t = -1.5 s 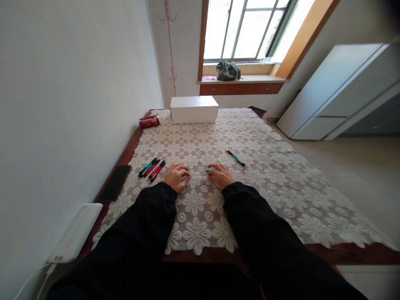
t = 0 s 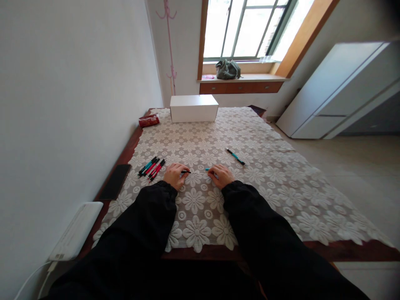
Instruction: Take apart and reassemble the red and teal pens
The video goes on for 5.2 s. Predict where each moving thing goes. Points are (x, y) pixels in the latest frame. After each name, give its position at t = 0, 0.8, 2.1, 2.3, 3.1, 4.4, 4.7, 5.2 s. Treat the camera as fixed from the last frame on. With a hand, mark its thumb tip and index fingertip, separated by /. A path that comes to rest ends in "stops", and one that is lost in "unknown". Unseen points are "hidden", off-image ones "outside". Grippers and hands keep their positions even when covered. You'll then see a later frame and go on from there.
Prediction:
teal pen barrel: (210, 169) (211, 169) (211, 169) (211, 169) (210, 174) (208, 179) (209, 180) (205, 181)
black pen tip section: (187, 172) (189, 176) (191, 177) (191, 177) (188, 175) (190, 180) stops
left hand: (188, 174)/(189, 173) (192, 179)/(194, 177) (194, 181)/(195, 176) (193, 179)/(195, 176) (189, 178)/(191, 175) (188, 183)/(193, 177) stops
right hand: (209, 174)/(209, 175) (207, 176)/(207, 177) (207, 179)/(202, 178) (210, 179)/(202, 176) (208, 176)/(207, 175) (205, 182)/(203, 178) (211, 181)/(209, 179) (207, 183)/(206, 181)

